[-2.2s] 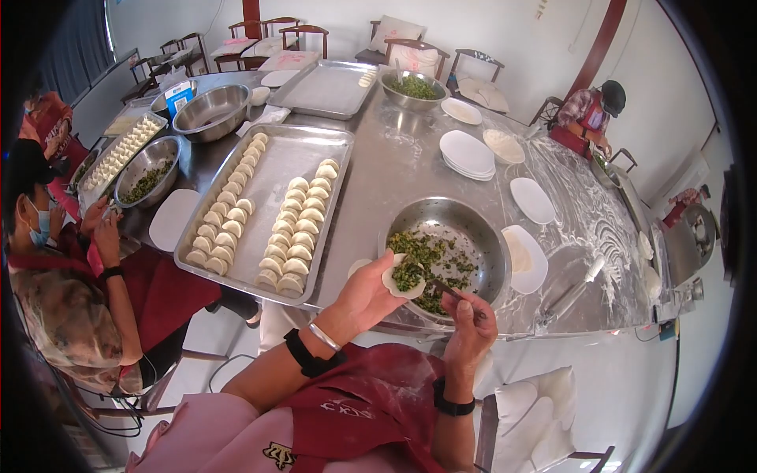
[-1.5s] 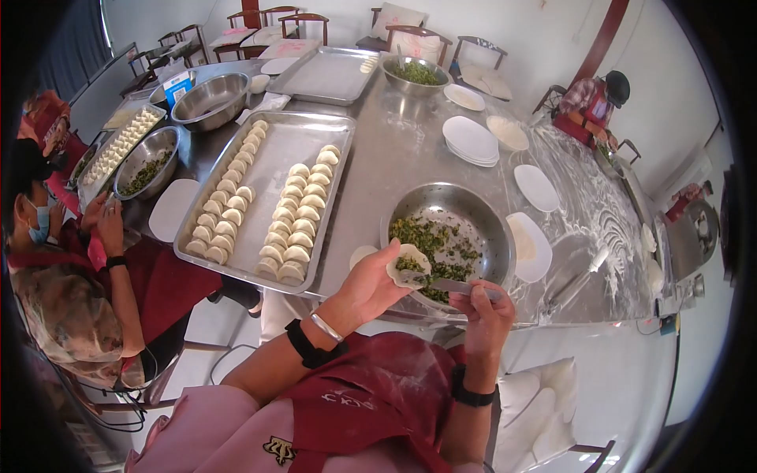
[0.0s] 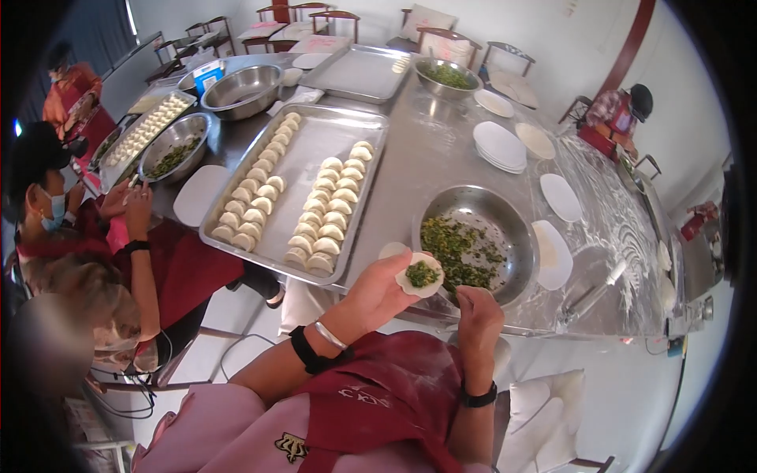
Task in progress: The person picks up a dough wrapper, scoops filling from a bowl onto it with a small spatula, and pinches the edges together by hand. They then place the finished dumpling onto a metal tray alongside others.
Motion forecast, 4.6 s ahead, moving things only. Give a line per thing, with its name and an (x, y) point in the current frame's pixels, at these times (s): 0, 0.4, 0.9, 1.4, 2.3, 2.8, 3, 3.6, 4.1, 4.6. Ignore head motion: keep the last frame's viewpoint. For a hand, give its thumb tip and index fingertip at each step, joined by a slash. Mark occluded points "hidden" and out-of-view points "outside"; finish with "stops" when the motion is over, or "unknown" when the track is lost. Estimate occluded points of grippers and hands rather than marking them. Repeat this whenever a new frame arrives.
dough wrapper with green filling (dumpling): (420, 274) (405, 286) (404, 299) (408, 308) (419, 292) (421, 296) (419, 299) (429, 295) stops
small metal spatula: (451, 290) hidden hidden hidden hidden hidden hidden hidden hidden (462, 305)
left hand: (406, 250)/(430, 255) (397, 269)/(415, 267) (404, 302)/(417, 282) (422, 320)/(430, 289) (414, 299)/(418, 270) (420, 304)/(424, 277) (424, 309)/(429, 283) (425, 301)/(430, 278) (426, 305)/(431, 280) (429, 309)/(435, 283)
right hand: (459, 297)/(462, 288) (423, 317)/(427, 301) (410, 311)/(412, 305) (425, 305)/(428, 297) (437, 308)/(450, 291) (432, 307)/(441, 292) (431, 306)/(436, 295) (436, 307)/(452, 288) (442, 309)/(453, 291) (477, 293)/(482, 282)

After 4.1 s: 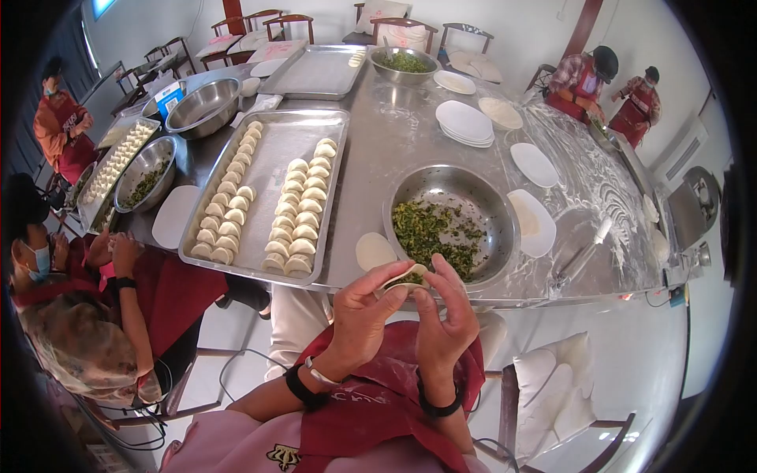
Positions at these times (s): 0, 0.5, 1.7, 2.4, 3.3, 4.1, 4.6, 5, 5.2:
dough wrapper with green filling (dumpling): (406, 279) (405, 280) (405, 274) (404, 272) (399, 283) (400, 290) (398, 299) (399, 301) (403, 291)
left hand: (402, 289)/(404, 263) (405, 292)/(408, 265) (403, 286)/(406, 261) (400, 282)/(403, 257) (400, 293)/(406, 269) (399, 296)/(407, 274) (392, 304)/(407, 281) (400, 309)/(409, 269) (401, 307)/(407, 275)
right hand: (419, 290)/(428, 271) (453, 269)/(456, 257) (432, 285)/(440, 269) (443, 274)/(452, 256) (410, 288)/(421, 273) (408, 296)/(422, 276) (398, 306)/(403, 293) (409, 302)/(414, 288) (408, 298)/(415, 286)

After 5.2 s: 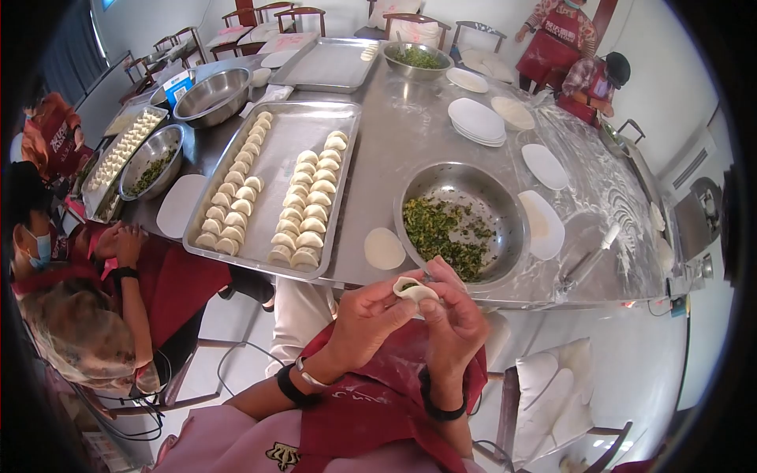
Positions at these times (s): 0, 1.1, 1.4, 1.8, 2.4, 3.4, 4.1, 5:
dough wrapper with green filling (dumpling): (414, 290) (412, 303) (418, 307) (415, 320) (418, 319) (402, 314) (407, 312) (408, 310)
left hand: (412, 306)/(418, 273) (415, 316)/(428, 276) (414, 317)/(422, 263) (417, 321)/(424, 268) (413, 332)/(428, 284) (411, 327)/(417, 296) (395, 306)/(419, 283) (386, 297)/(421, 284)
right hand: (419, 297)/(427, 285) (416, 308)/(423, 295) (413, 315)/(423, 285) (413, 315)/(419, 305) (407, 321)/(416, 292) (395, 324)/(402, 298) (403, 318)/(413, 278) (412, 309)/(420, 290)

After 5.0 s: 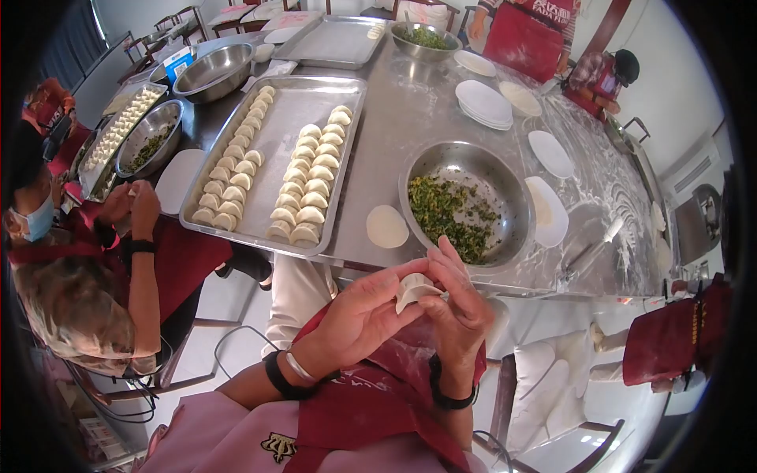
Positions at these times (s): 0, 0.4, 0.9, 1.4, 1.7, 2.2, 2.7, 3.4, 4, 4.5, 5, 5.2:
dough wrapper with green filling (dumpling): (415, 290) (405, 301) (416, 291) (413, 296) (411, 302) (407, 306) (408, 312) (413, 300) (420, 295) (413, 296) (400, 262) (395, 250)
left hand: (393, 275)/(429, 263) (395, 275)/(428, 276) (399, 284)/(428, 272) (409, 306)/(422, 269) (410, 312)/(427, 282) (413, 313)/(421, 298) (411, 317)/(417, 306) (412, 315)/(426, 288) (405, 295)/(429, 275) (397, 278)/(427, 272) (419, 273)/(441, 265) (401, 252)/(415, 235)
right hand: (420, 288)/(429, 269) (409, 304)/(413, 288) (417, 296)/(426, 281) (416, 294)/(424, 282) (411, 299)/(418, 289) (409, 300)/(411, 290) (404, 304)/(411, 298) (401, 308)/(412, 285) (413, 293)/(419, 271) (408, 294)/(418, 262) (421, 287)/(424, 252) (450, 288)/(443, 258)

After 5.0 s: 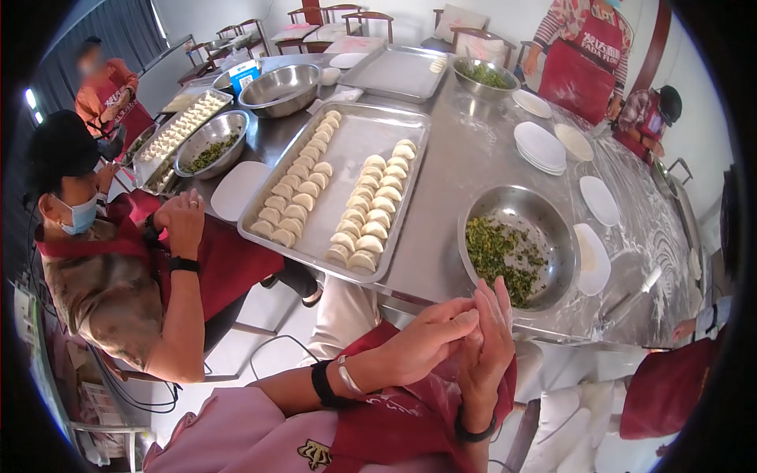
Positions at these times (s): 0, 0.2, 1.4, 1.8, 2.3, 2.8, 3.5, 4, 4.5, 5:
dough wrapper with green filling (dumpling): (455, 299) (452, 287) (412, 123) (407, 130) (413, 134) stops
left hand: (473, 312)/(492, 306) (458, 291)/(471, 275) (413, 122)/(416, 115) (405, 130)/(409, 125) (410, 135)/(415, 130) (412, 139)/(414, 136) (429, 271)/(433, 274) (443, 305)/(448, 302) (456, 279)/(456, 274) (456, 279)/(453, 283)
right hand: (474, 325)/(480, 293) (500, 328)/(495, 300) (475, 303)/(469, 298) (476, 302)/(472, 297) (471, 299)/(466, 294) (462, 305)/(462, 300) (431, 352)/(431, 344) (458, 366)/(458, 358) (578, 325)/(575, 321) (572, 255)/(581, 247)

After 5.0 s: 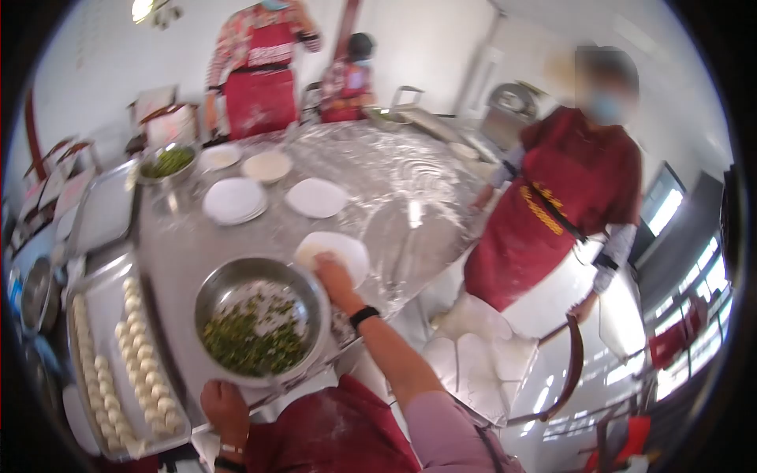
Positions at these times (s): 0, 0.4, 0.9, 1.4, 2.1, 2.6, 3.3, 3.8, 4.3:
plain round dough wrapper: (315, 254) (329, 258) hidden hidden (324, 259) (342, 269) (303, 436) (292, 449) (275, 449)

